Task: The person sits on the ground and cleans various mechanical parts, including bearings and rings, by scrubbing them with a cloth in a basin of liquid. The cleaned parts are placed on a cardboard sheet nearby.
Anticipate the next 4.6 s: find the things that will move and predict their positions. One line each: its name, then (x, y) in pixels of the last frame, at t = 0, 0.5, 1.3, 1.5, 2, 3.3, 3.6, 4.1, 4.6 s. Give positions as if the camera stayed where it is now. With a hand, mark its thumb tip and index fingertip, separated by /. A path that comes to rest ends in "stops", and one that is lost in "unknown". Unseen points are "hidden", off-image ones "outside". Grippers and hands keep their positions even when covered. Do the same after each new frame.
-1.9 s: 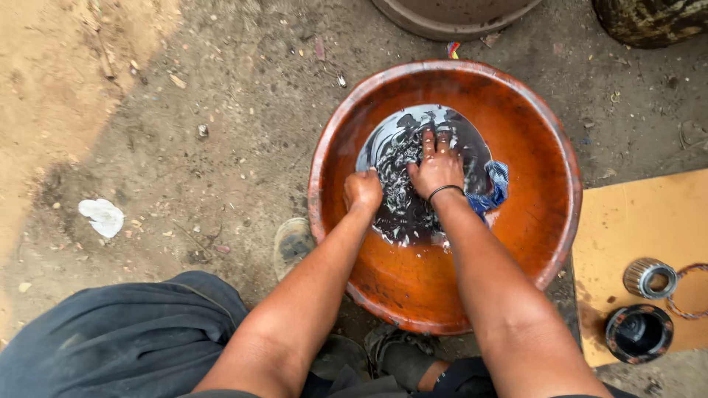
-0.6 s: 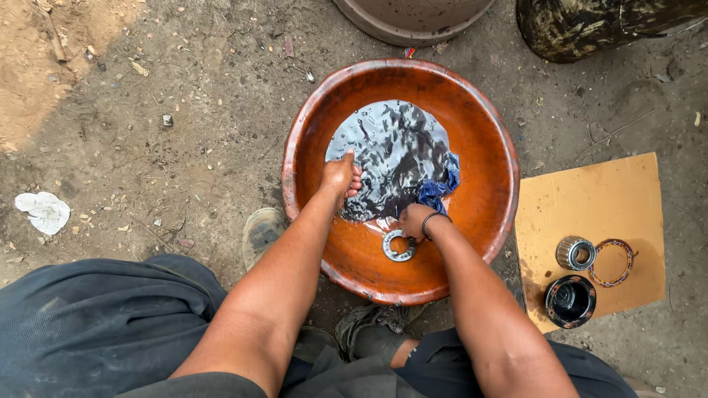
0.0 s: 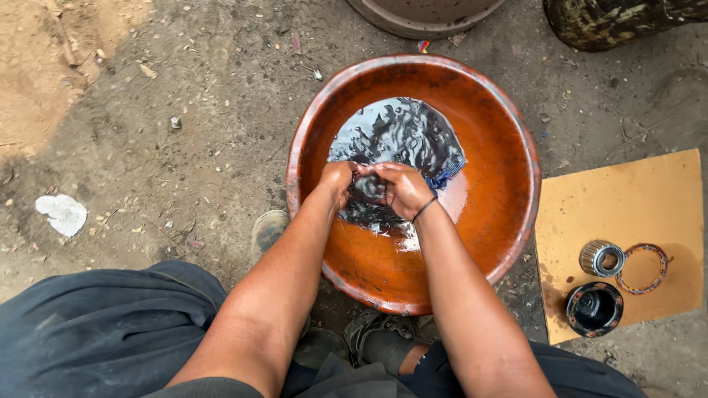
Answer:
blue cloth rag: (445, 175) (412, 205) (444, 182) stops
handful of small metal roller pins: hidden (358, 181) (353, 182) hidden hidden hidden hidden (406, 198) (370, 185)
left hand: (354, 168)/(363, 171) (356, 160)/(368, 173) (349, 160)/(358, 169) (383, 165)/(393, 168) (484, 195)/(469, 158) (436, 182)/(472, 172) (428, 178)/(455, 183) (407, 163)/(443, 161) (369, 160)/(390, 159)
right hand: (382, 167)/(373, 170) (420, 203)/(418, 196) (378, 169)/(368, 174) (397, 159)/(391, 159) (486, 158)/(449, 141) (454, 189)/(468, 151) (432, 188)/(470, 144) (575, 197)/(507, 156) (417, 185)/(405, 191)

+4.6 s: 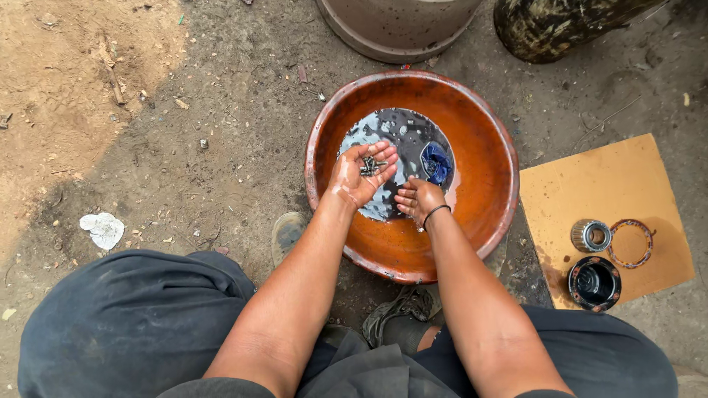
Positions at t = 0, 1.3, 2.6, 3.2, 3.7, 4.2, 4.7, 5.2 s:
handful of small metal roller pins: (371, 166) (357, 180) hidden hidden (396, 162) (382, 181) (365, 178) hidden
left hand: (366, 144)/(384, 143) (345, 155)/(359, 166) (379, 127)/(416, 121) (376, 127)/(419, 119) (382, 131)/(410, 131) (375, 159)/(388, 169) (360, 154)/(369, 166) (368, 169)/(375, 171)
right hand: (414, 176)/(406, 185) (396, 181)/(387, 188) (394, 132)/(411, 111) (375, 140)/(399, 106) (439, 109)/(431, 100) (417, 175)/(411, 183) (412, 171)/(409, 175) (411, 169)/(406, 173)

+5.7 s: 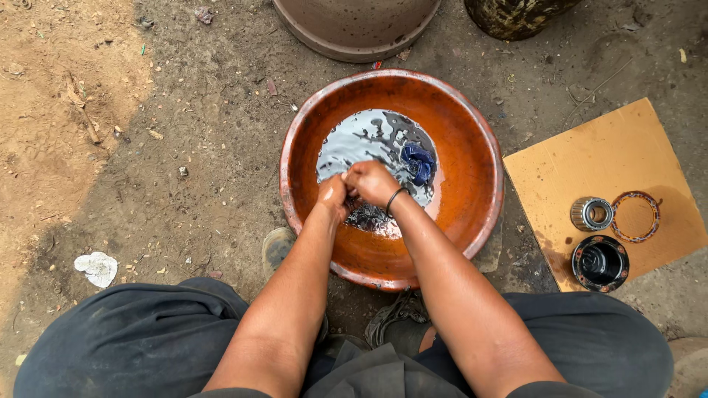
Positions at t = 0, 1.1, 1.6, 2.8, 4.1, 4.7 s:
left hand: (350, 174)/(354, 177) (401, 169)/(395, 187) (367, 165)/(371, 178) (388, 178)/(386, 179) (387, 182)/(383, 182) (384, 185)/(380, 184)
right hand: (349, 173)/(348, 180) (395, 172)/(386, 175) (412, 166)/(405, 177) (403, 170)/(398, 174) stops

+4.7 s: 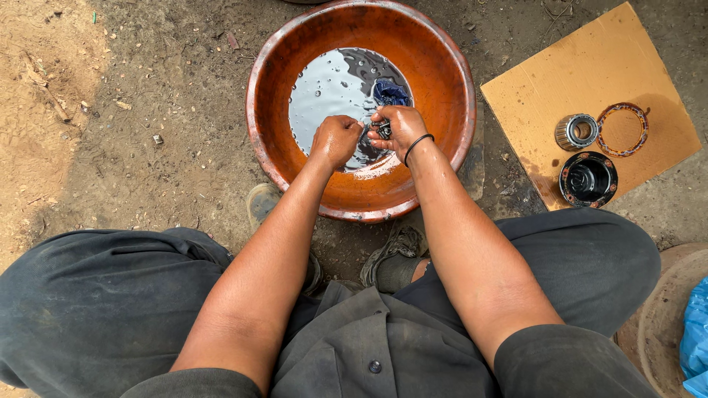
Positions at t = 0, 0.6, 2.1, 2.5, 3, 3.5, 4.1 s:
blue cloth rag: (391, 94) (391, 94) (391, 94) (391, 94) (391, 94) (391, 94) (381, 119)
left hand: (359, 125)/(357, 128) (360, 124)/(358, 127) (353, 141)/(346, 144) (354, 144)/(345, 147) (348, 149)/(340, 149) (353, 170)/(359, 157) (351, 162)/(346, 159)
right hand: (380, 108)/(375, 117) (381, 109)/(376, 118) (584, 136)/(586, 132) (580, 130)/(582, 129) (603, 119)/(597, 118) (424, 90)/(417, 63) (390, 117)/(395, 104)

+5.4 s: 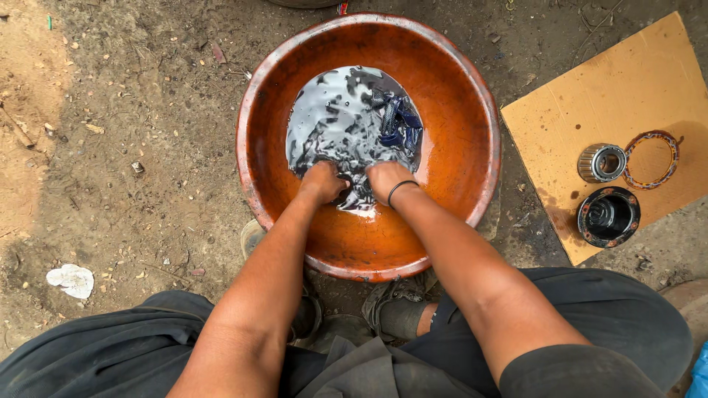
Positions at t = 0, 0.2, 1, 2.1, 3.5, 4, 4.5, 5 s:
blue cloth rag: (398, 122) (399, 119) (374, 123) stops
left hand: (348, 184)/(335, 177) (347, 179)/(335, 169) (326, 168)/(320, 162) (363, 202)/(353, 180) (355, 220)/(353, 193) (354, 236)/(350, 227) (347, 228)/(347, 220) (345, 224)/(341, 215)
right hand: (377, 176)/(374, 174) (384, 152)/(381, 141) (353, 209)/(351, 189) (369, 165)/(366, 145) (370, 195)/(364, 186) (365, 194)/(364, 186) (364, 201)/(364, 189) (360, 205)/(363, 194)

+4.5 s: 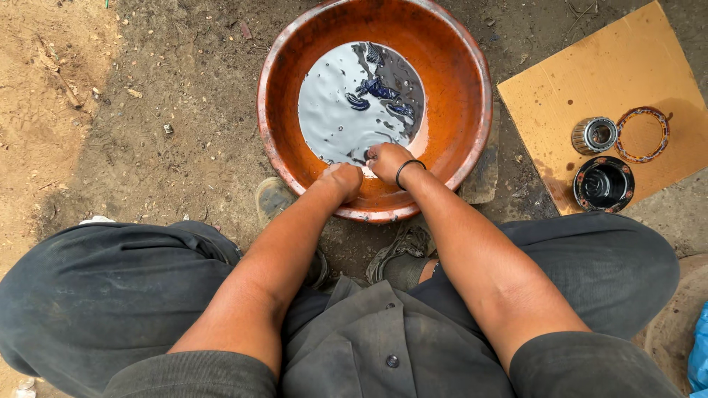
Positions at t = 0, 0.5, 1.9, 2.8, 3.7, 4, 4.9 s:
blue cloth rag: (377, 94) (377, 94) (377, 94) (377, 94) (415, 96) (370, 141) (334, 123)
left hand: (354, 187)/(354, 182) (352, 189)/(349, 182) (347, 141)/(336, 124) (330, 129)/(329, 119) (341, 110)/(343, 112) (326, 107)/(352, 107) (325, 99)/(354, 106)
right hand: (371, 163)/(371, 155) (366, 166)/(370, 159) (630, 45)/(631, 46) (578, 48)/(581, 65) (397, 145)/(391, 129) (374, 148)/(369, 143) (346, 139)/(338, 123)

